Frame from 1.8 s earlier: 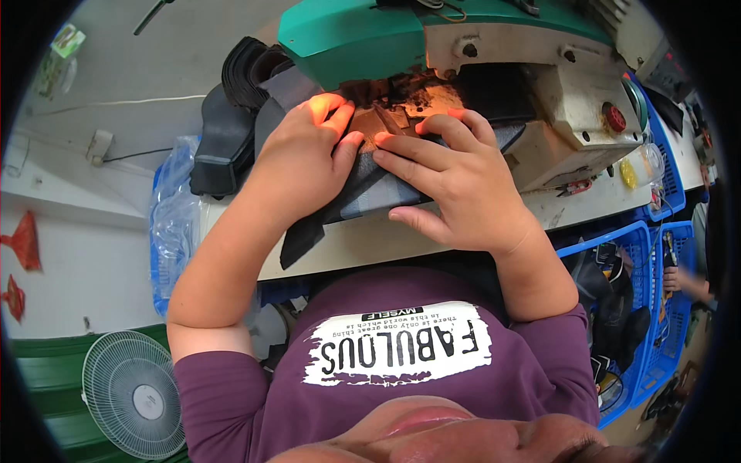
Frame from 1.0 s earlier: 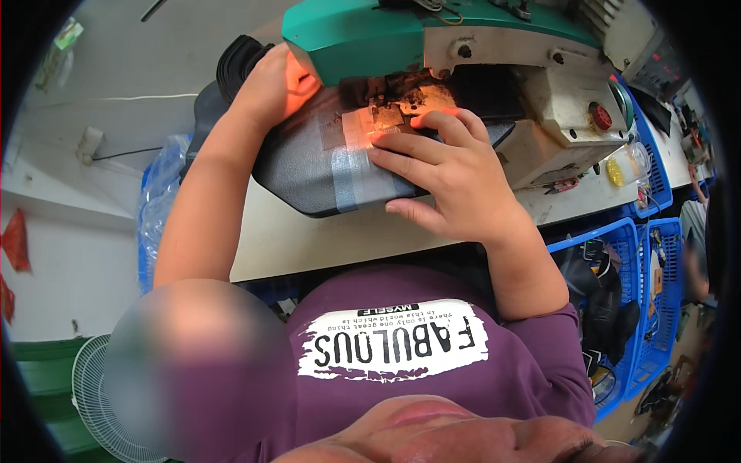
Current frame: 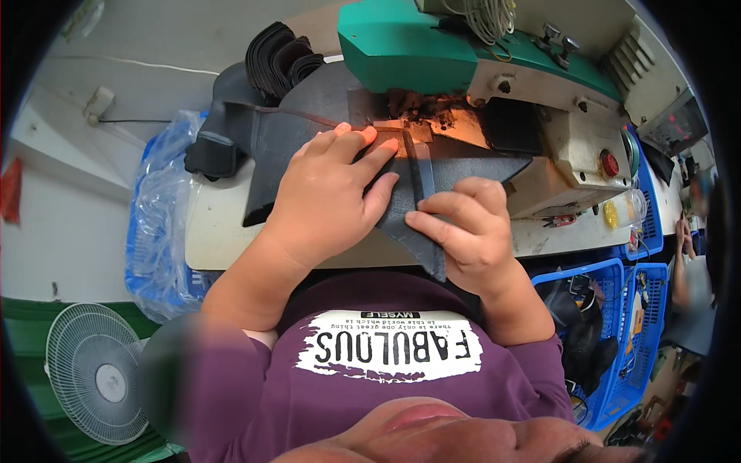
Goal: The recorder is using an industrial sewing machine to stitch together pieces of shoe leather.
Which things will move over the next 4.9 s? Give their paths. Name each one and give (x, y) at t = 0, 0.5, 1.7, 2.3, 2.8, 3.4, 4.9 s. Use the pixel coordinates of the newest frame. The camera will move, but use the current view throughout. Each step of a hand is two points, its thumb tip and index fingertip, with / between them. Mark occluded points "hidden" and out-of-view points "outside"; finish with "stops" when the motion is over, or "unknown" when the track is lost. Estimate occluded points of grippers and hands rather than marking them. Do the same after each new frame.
black leather shoe upper: (295, 137) (303, 123) (284, 93) (287, 111) (311, 84) (341, 98) (293, 289)
left hand: (384, 175)/(390, 142) (387, 155)/(387, 126) (383, 134)/(386, 85) (391, 142)/(367, 106) (372, 129)/(373, 105) (376, 133)/(405, 95) (24, 233)/(19, 177)
right hand: (431, 238)/(415, 217) (442, 222)/(418, 203) (431, 168)/(416, 146) (422, 166)/(414, 147) (416, 169)/(409, 160) (416, 169)/(414, 162) (365, 293)/(352, 244)

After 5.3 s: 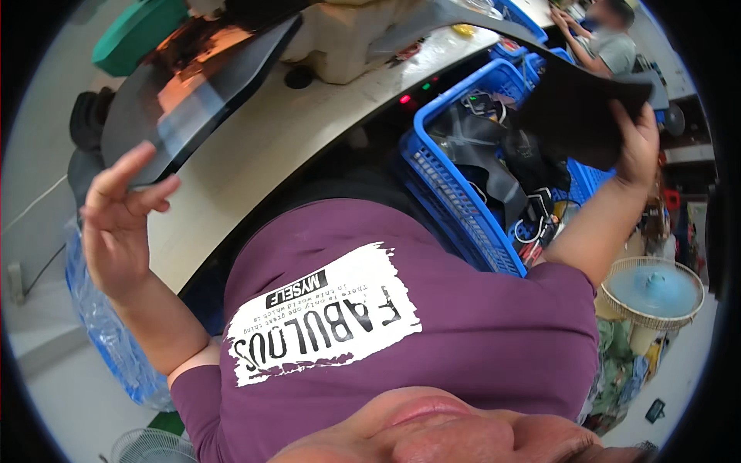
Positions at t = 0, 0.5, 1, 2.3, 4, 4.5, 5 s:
black leather shoe upper: (556, 87) (508, 126) (550, 145) (470, 141) (469, 141) (462, 145) (465, 146)
left hand: (65, 215)/(117, 150) (240, 214)/(247, 196) (222, 204)/(231, 191) (198, 211)/(208, 195) (193, 217)/(200, 201) (197, 217)/(204, 200) (190, 232)/(197, 216)
right hand: (615, 95)/(616, 84) (501, 161)/(503, 160) (567, 156)/(568, 163) (468, 149)/(487, 124) (459, 165)/(466, 144) (457, 165)/(469, 144) (468, 148)/(473, 140)

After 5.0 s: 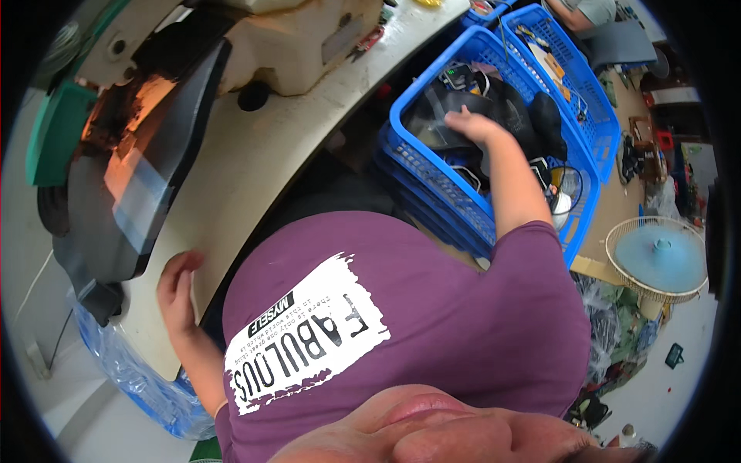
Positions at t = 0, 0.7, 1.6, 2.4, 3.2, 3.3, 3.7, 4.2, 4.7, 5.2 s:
black leather shoe upper: (83, 280) (58, 305) hidden (72, 371) (71, 322) (71, 321) (60, 314) (35, 305) (63, 268) (65, 329)
left hand: (180, 273)/(181, 255) (81, 236)/(61, 236) (51, 329)/(56, 344) (121, 289)/(118, 267) (123, 204)/(110, 182) (123, 204)/(109, 182) (127, 218)/(113, 194) (114, 195)/(101, 195) (89, 141)/(93, 120) (94, 240)/(88, 204)
right hand: (443, 121)/(447, 109) (288, 145)/(254, 136) (203, 227)/(165, 233) (187, 223)/(130, 230) (188, 207)/(144, 210) (188, 205)/(144, 207) (184, 200)/(138, 199) (175, 234)/(144, 202) (179, 238)/(146, 203) (177, 236)/(149, 211)

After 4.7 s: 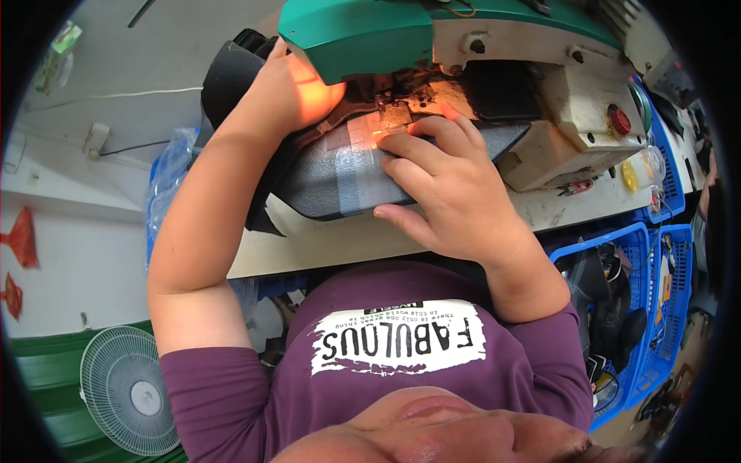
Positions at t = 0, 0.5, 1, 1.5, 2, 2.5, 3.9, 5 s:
black leather shoe upper: (272, 127) (265, 169) (292, 227) (330, 223) (336, 219) (373, 199) (330, 141) (287, 91)
left hand: (370, 64)/(384, 51) (291, 127)/(313, 99) (322, 165)/(339, 131) (367, 154)/(359, 118) (374, 149)/(365, 119) (383, 138)/(372, 126) (341, 37)/(353, 34) (306, 80)/(308, 60)
right hand: (390, 212)/(395, 168) (388, 209)/(394, 176) (348, 269)/(327, 255) (413, 249)/(394, 234) (426, 245)/(408, 228) (471, 236)/(461, 220) (409, 150)/(401, 142) (411, 154)/(399, 143)

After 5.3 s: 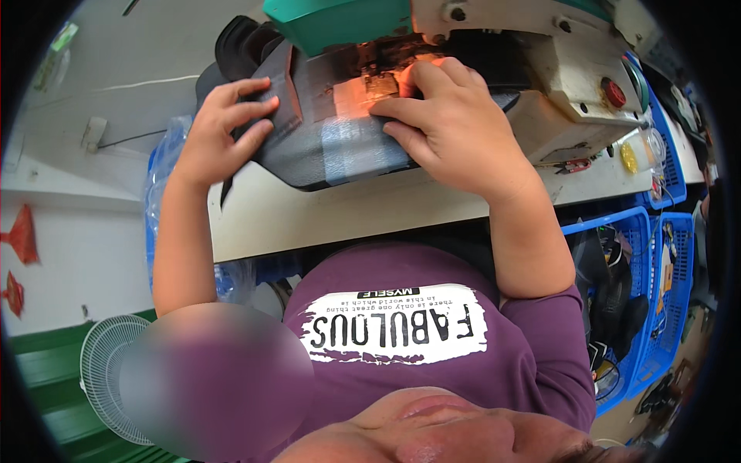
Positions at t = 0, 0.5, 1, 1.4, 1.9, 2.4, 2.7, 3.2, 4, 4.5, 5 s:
black leather shoe upper: (261, 110) (280, 138) (296, 133) (299, 125) (309, 115) (289, 93) (283, 80) (270, 91) (297, 64) (262, 106) (214, 225)
left hand: (261, 127)/(273, 102) (338, 150)/(337, 123) (357, 131)/(348, 97) (362, 116)/(351, 89) (354, 130)/(341, 81) (350, 100)/(332, 52) (344, 84)/(345, 37) (344, 90)/(332, 64) (327, 87)/(323, 71) (266, 100)/(278, 68) (63, 258)/(61, 231)
right hand: (392, 128)/(387, 112) (407, 206)/(381, 164) (415, 188)/(388, 172) (435, 169)/(403, 152) (423, 176)/(400, 160) (407, 116)/(387, 99) (402, 110)/(385, 93) (396, 113)/(385, 106) (390, 112)/(384, 105) (387, 110)/(383, 104) (346, 231)/(327, 175)

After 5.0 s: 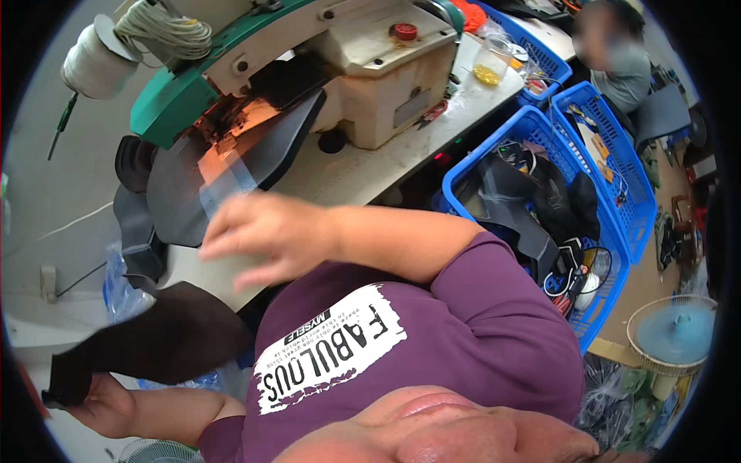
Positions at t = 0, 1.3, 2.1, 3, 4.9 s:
black leather shoe upper: (156, 341) (486, 137) (607, 215) (504, 194) (506, 199)
left hand: (62, 410)/(49, 386) (313, 166)/(340, 180) (350, 208)/(360, 210) (300, 212)/(313, 212) (153, 222)/(135, 209)
right hand: (243, 295)/(198, 259) (602, 179)/(584, 134) (639, 179)/(647, 175) (501, 240)/(513, 205) (524, 260)/(531, 216)

